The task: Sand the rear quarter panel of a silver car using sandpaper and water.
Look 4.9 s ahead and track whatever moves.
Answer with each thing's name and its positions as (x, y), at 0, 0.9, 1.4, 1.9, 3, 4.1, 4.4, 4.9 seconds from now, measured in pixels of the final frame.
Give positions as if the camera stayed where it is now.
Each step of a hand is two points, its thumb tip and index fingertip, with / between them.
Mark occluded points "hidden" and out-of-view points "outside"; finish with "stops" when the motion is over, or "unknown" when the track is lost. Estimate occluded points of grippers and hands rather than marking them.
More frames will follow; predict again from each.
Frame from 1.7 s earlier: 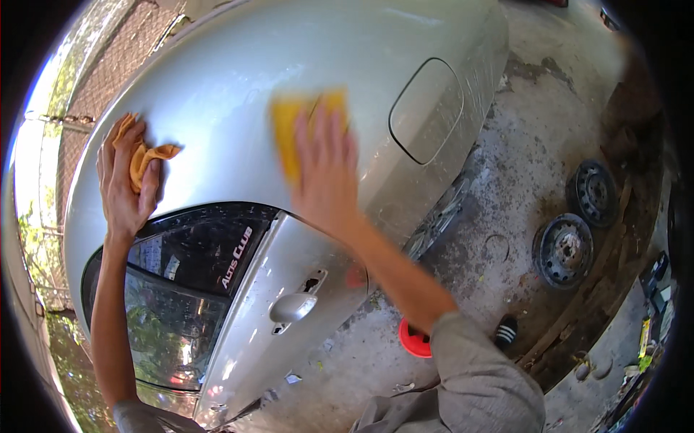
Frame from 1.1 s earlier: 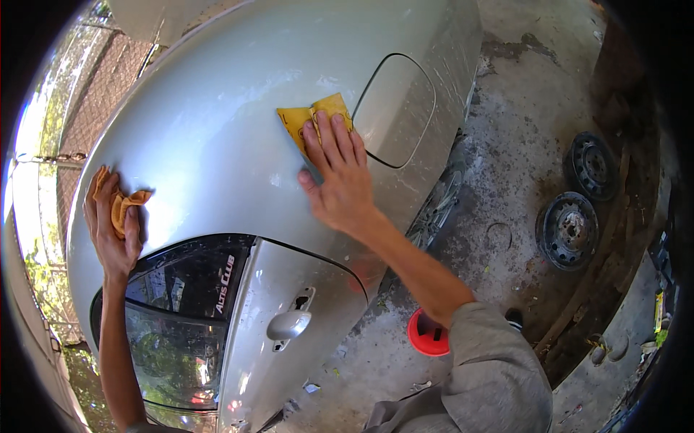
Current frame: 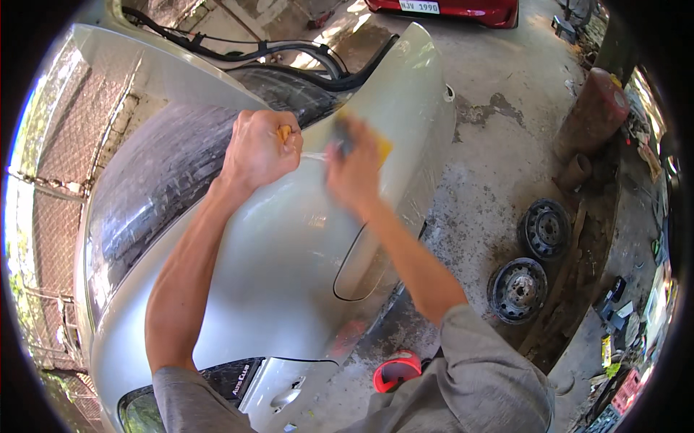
yellow and gray sandpaper: (356, 141) (290, 189) (370, 114) (382, 95) (373, 162) (342, 218) (323, 233) (289, 253)
crumpled orange cloth: (283, 134) (290, 114) (331, 96) (288, 155) (227, 197) (238, 183) (310, 171) (252, 170)
left hand: (289, 136)/(292, 135) (293, 119)/(295, 116) (335, 95)/(337, 89) (291, 168)/(293, 157) (235, 186)/(234, 164) (261, 174)/(250, 172) (319, 168)/(311, 166) (273, 165)/(265, 161)
right hand: (314, 170)/(333, 137) (288, 178)/(290, 151) (341, 136)/(350, 113) (358, 115)/(356, 100) (369, 157)/(379, 131) (323, 215)/(362, 207) (313, 217)/(349, 206) (268, 248)/(304, 219)

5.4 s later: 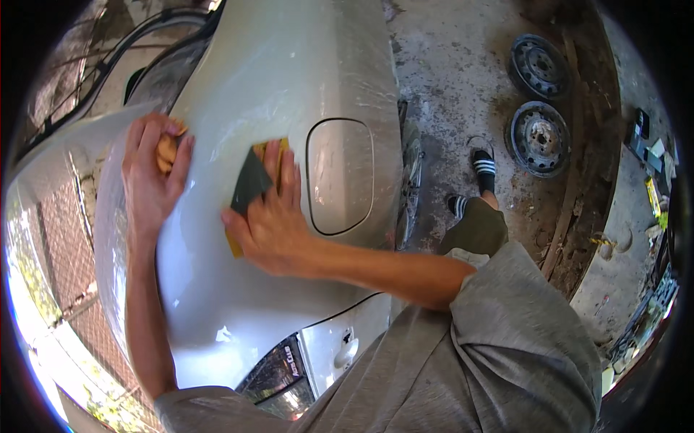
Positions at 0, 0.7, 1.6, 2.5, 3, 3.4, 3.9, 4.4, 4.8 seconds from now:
yellow and gray sandpaper: (257, 184) (258, 14) (300, 62) outside (251, 136) (271, 21) (309, 62) (322, 15) outside
crumpled orange cloth: (167, 150) (185, 146) (229, 5) outside (154, 197) (160, 190) (157, 202) (165, 210) (176, 226)
left hand: (187, 134)/(176, 124) (206, 121)/(191, 128) outside outside (173, 191)/(153, 171) (176, 194)/(151, 169) (176, 200)/(151, 175) (181, 209)/(155, 189) (181, 222)/(160, 207)
right hand: (228, 179)/(269, 134) (241, 48)/(262, 3) (302, 63)/(302, 33) (282, 16)/outside (256, 148)/(233, 109) (259, 47)/(256, 13) (307, 83)/(306, 43) outside outside

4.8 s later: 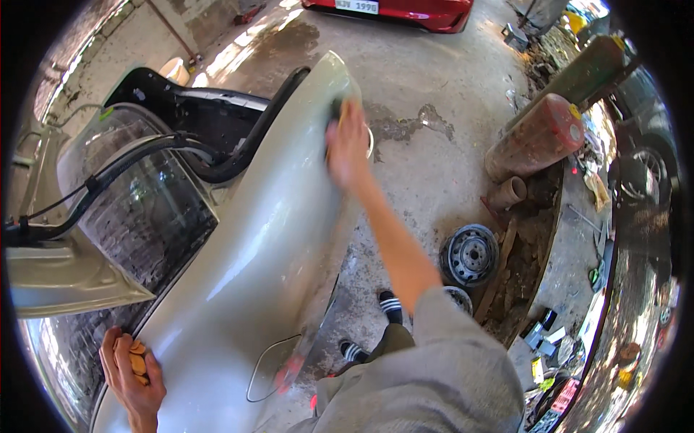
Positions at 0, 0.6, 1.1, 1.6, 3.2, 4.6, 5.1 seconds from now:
yellow and gray sandpaper: (340, 117) (271, 157) (324, 104) hidden (309, 108) (337, 91) (270, 199)
crumpled orange cloth: (138, 363) (139, 369) (228, 309) (297, 97) (253, 114) stops
left hand: (141, 358)/(122, 338) (140, 363)/(123, 343) (245, 299)/(235, 309) (315, 100)/(301, 101) (249, 94)/(263, 107) (244, 96)/(259, 107) (238, 94)/(259, 101)
right hand: (331, 131)/(342, 104) (268, 180)/(265, 143) (309, 118)/(317, 89) (308, 125)/(309, 94) (289, 131)/(299, 99) (319, 126)/(336, 95) (281, 196)/(274, 163)

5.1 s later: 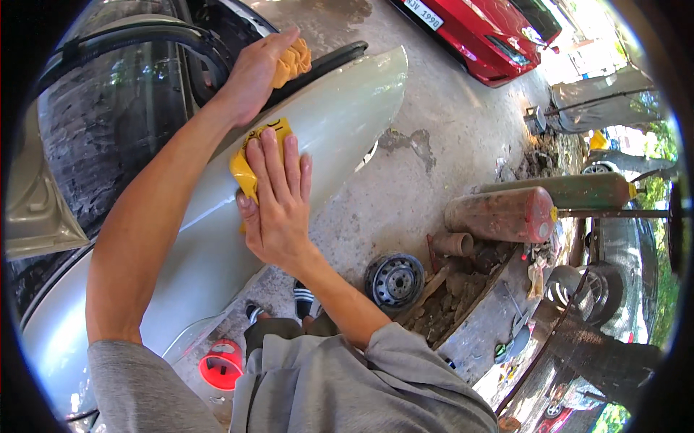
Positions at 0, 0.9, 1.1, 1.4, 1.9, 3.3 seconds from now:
yellow and gray sandpaper: (260, 159) (359, 86) (397, 49) (395, 57) (258, 137) (303, 121)
crumpled orange cloth: (291, 62) (288, 65) (293, 64) (296, 59) (186, 206) (59, 291)
left hand: (294, 27)/(307, 48) (291, 32)/(302, 51) (293, 28)/(303, 53) (307, 30)/(310, 54) (208, 207)/(195, 193) (64, 274)/(50, 268)
right hand: (273, 162)/(285, 122) (361, 71)/(387, 58) (382, 50)/(399, 42) (372, 73)/(381, 53) (262, 143)/(267, 109) (258, 158)/(284, 118)

